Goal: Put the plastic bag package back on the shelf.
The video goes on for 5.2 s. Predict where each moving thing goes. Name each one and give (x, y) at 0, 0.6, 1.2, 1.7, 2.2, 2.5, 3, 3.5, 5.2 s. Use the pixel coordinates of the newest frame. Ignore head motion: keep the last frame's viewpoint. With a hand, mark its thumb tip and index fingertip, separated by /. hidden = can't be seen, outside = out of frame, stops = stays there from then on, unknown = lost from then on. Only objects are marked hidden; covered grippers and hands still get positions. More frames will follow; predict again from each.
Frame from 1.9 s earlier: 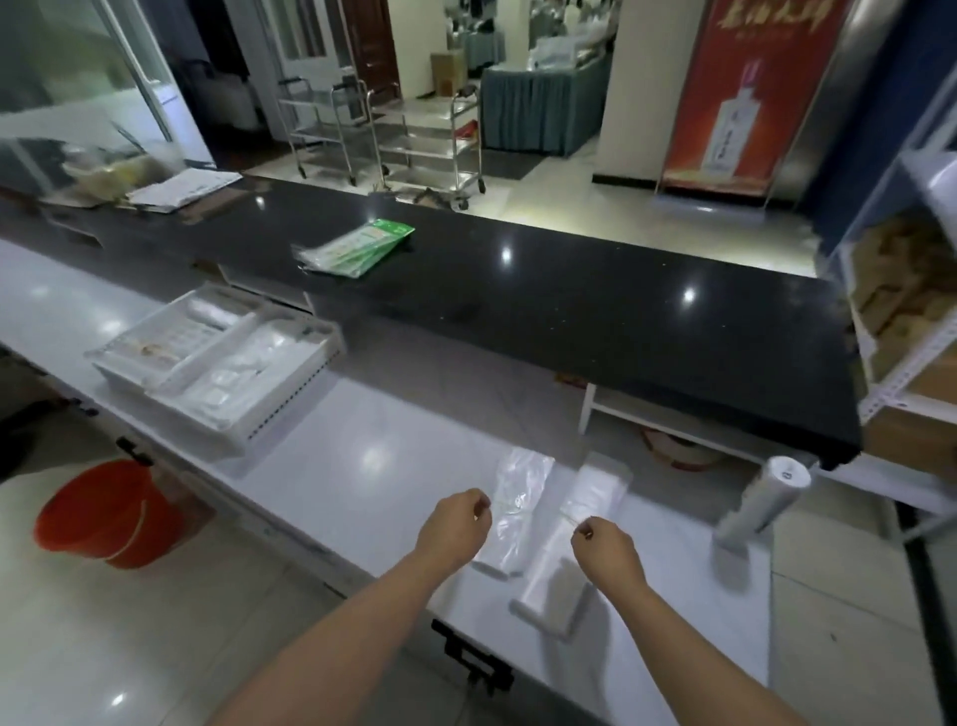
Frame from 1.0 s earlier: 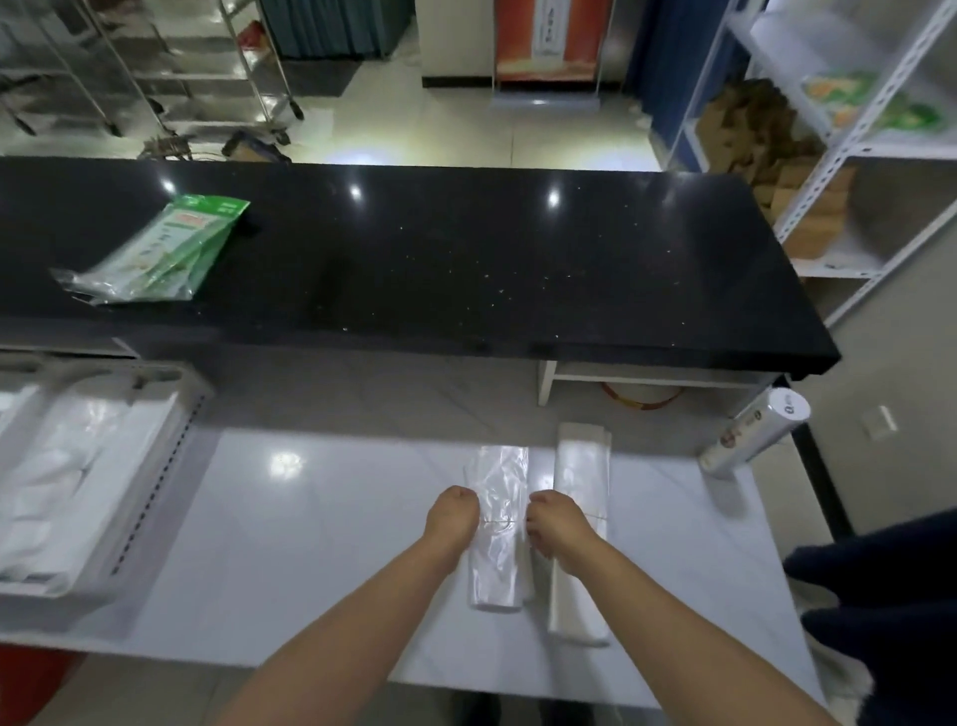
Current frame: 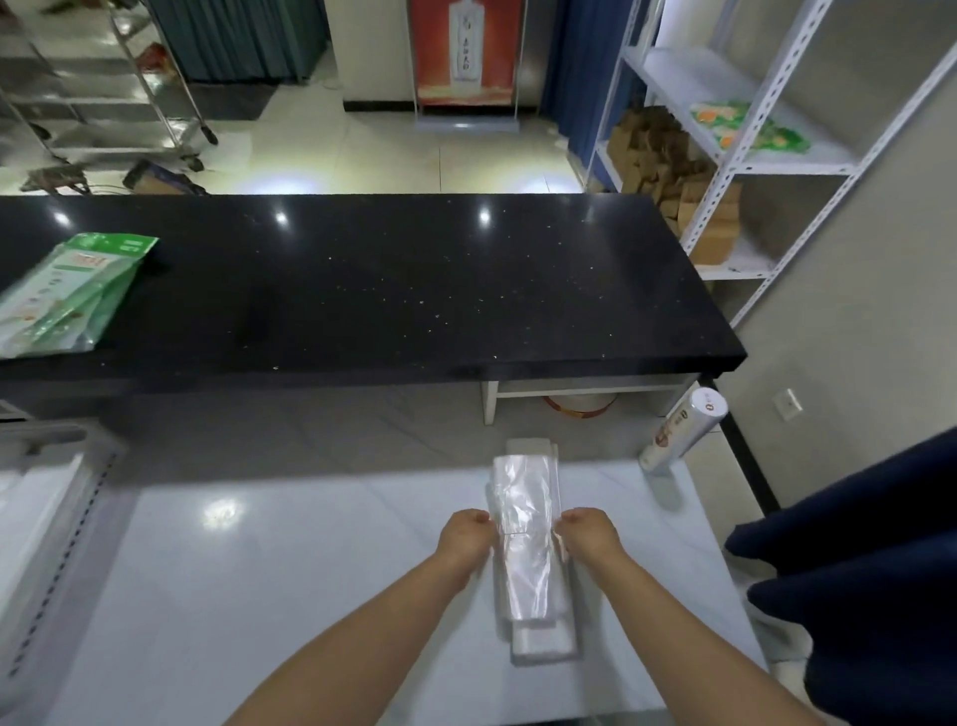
short clear plastic bag bundle: (525, 536) (548, 555) (716, 633) (910, 670) (927, 590) (901, 513) (863, 405) (772, 302) (638, 78)
long white plastic bag bundle: (553, 561) (551, 582) (729, 668) outside outside (951, 513) (921, 399) (812, 288) (640, 50)
left hand: (490, 536)/(490, 537) (524, 546)/(534, 544) (699, 627)/(697, 626) (889, 617)/(904, 661) (885, 527)/(903, 567) (862, 461)/(881, 493) (836, 367)/(859, 391) (746, 271)/(765, 291) (634, 43)/(636, 68)
right hand: (561, 534)/(566, 538) (563, 550)/(567, 558) (737, 635)/(725, 628) (950, 664)/(929, 664) outside/(939, 576) (929, 474)/(907, 493) (885, 363)/(865, 389) (790, 269)/(777, 291) (656, 64)/(652, 63)

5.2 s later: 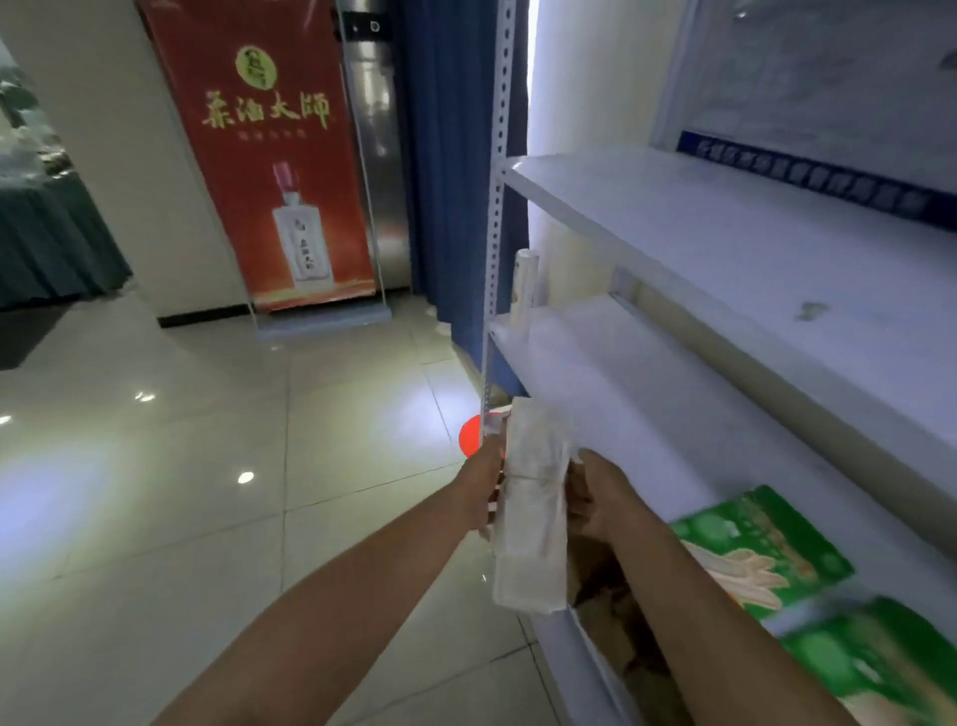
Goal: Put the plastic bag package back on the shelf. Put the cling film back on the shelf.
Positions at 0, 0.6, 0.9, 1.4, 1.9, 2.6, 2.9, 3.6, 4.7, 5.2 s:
short clear plastic bag bundle: (534, 486) (659, 433) (666, 442) (664, 445) (643, 426) (614, 401) stops
long white plastic bag bundle: (531, 524) (633, 460) (632, 462) (631, 466) (653, 451) stops
left hand: (508, 428)/(526, 467) (655, 389)/(651, 413) (666, 400)/(654, 423) (652, 410)/(643, 417) (631, 389)/(625, 408) (646, 402)/(647, 423) (731, 541)/(723, 564) outside unknown
right hand: (567, 469)/(559, 478) (702, 417)/(678, 431) (698, 430)/(681, 435) (694, 444)/(680, 446) (667, 419)/(655, 424) (671, 435)/(659, 438) (736, 595)/(725, 589) outside unknown

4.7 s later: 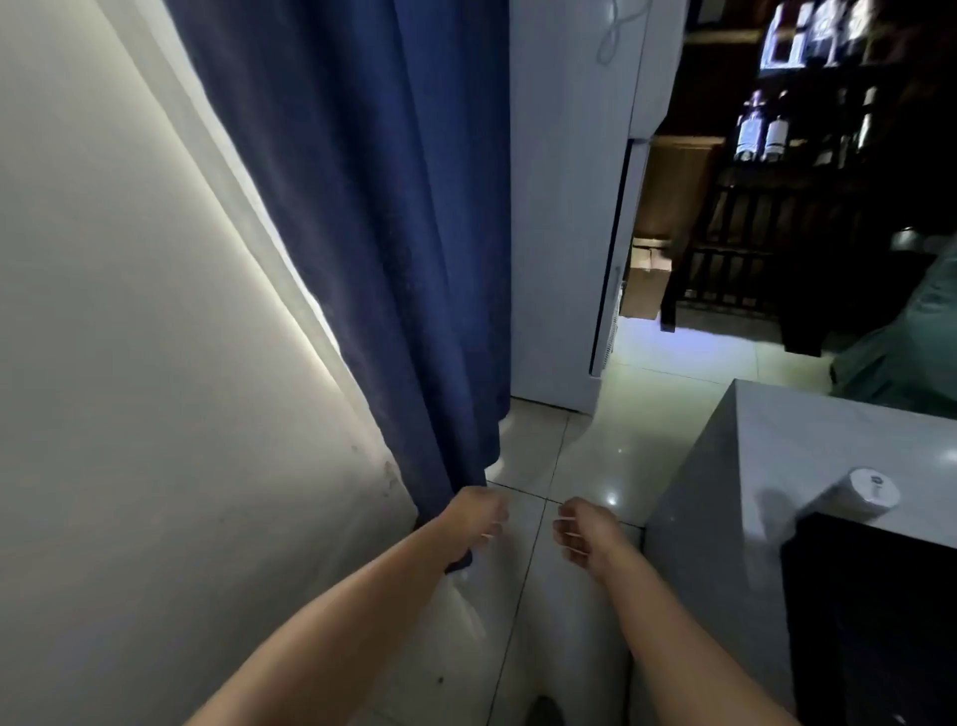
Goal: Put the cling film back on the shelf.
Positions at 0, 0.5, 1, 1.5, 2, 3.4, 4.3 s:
white cling film roll: (849, 500) (849, 500) (849, 500) (849, 500) (849, 500) (852, 487) (610, 494)
left hand: (502, 506)/(507, 513) (612, 381)/(612, 391) (748, 322)/(748, 331) (914, 315)/(912, 330) outside (841, 475)/(871, 517) (595, 489)/(607, 534)
right hand: (564, 510)/(556, 517) (640, 403)/(633, 407) (777, 339)/(765, 343) (920, 354)/(907, 358) outside (845, 477)/(854, 507) (598, 487)/(602, 511)

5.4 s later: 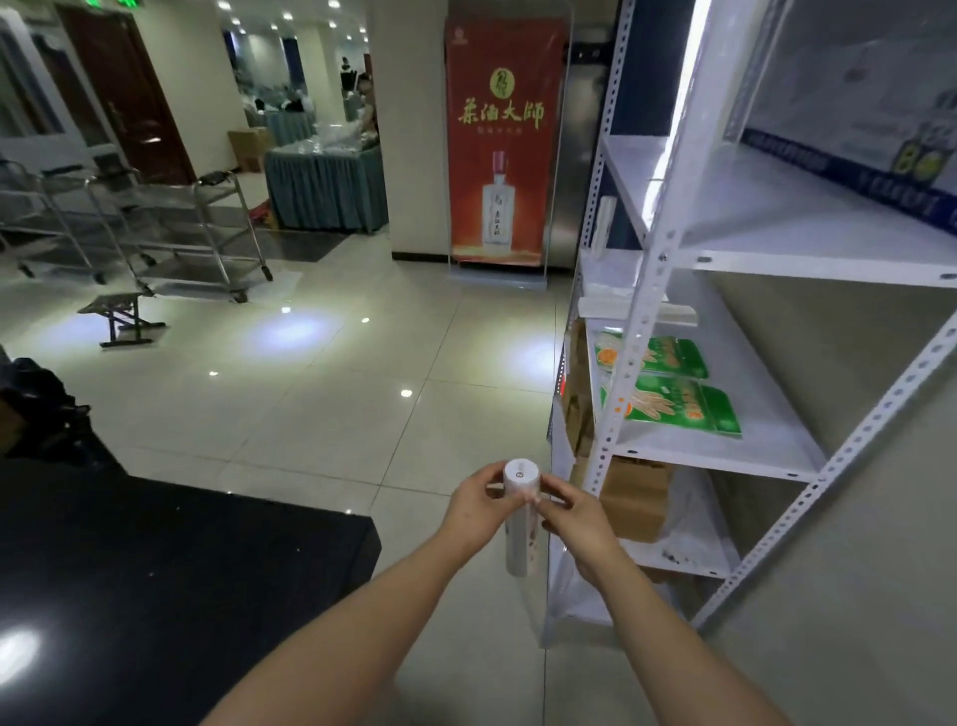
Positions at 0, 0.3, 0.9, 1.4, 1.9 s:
white cling film roll: (520, 518) (505, 424) (481, 316) (500, 266) (575, 229)
left hand: (533, 493)/(523, 468) (514, 402)/(506, 387) (486, 297)/(483, 290) (507, 251)/(511, 244) (553, 225)/(557, 223)
right hand: (533, 498)/(532, 473) (514, 405)/(514, 386) (485, 306)/(481, 292) (500, 263)/(508, 252) (576, 218)/(589, 213)

